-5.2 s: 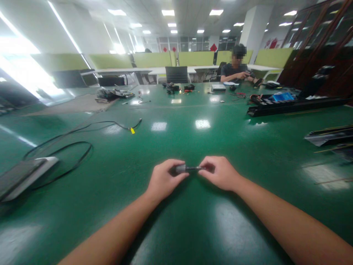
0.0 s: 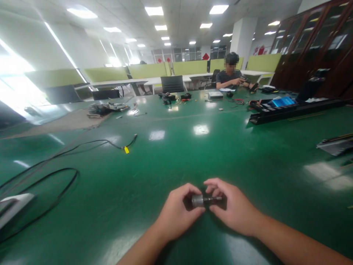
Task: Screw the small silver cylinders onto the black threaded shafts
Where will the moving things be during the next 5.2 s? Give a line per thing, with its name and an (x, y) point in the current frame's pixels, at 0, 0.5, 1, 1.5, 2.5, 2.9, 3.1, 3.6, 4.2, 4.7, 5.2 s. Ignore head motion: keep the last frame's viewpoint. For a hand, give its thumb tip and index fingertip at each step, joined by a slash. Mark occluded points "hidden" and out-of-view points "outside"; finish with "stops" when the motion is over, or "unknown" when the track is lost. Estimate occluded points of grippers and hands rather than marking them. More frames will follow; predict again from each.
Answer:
silver cylinder on black threaded shaft: (202, 200) (204, 197) (204, 196) (205, 195) (206, 194) (205, 194) (206, 195) (205, 193) stops
left hand: (201, 209)/(202, 199) (205, 205)/(204, 195) (205, 204)/(205, 195) (205, 202)/(204, 194) (205, 202)/(205, 193) (205, 201)/(205, 192) stops
right hand: (215, 206)/(205, 187) (215, 205)/(207, 193) (215, 205)/(207, 196) (212, 202)/(205, 197) (211, 202)/(208, 199) (212, 201)/(209, 199) (212, 202)/(210, 200) (212, 200)/(210, 199) stops

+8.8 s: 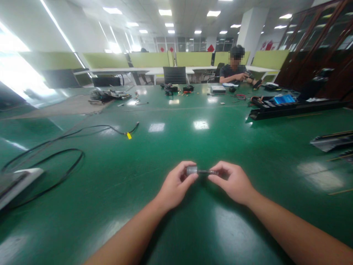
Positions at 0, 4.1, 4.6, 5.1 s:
right hand: (210, 176)/(210, 176) (205, 204)/(197, 198) (205, 205)/(197, 199) (207, 202)/(199, 192)

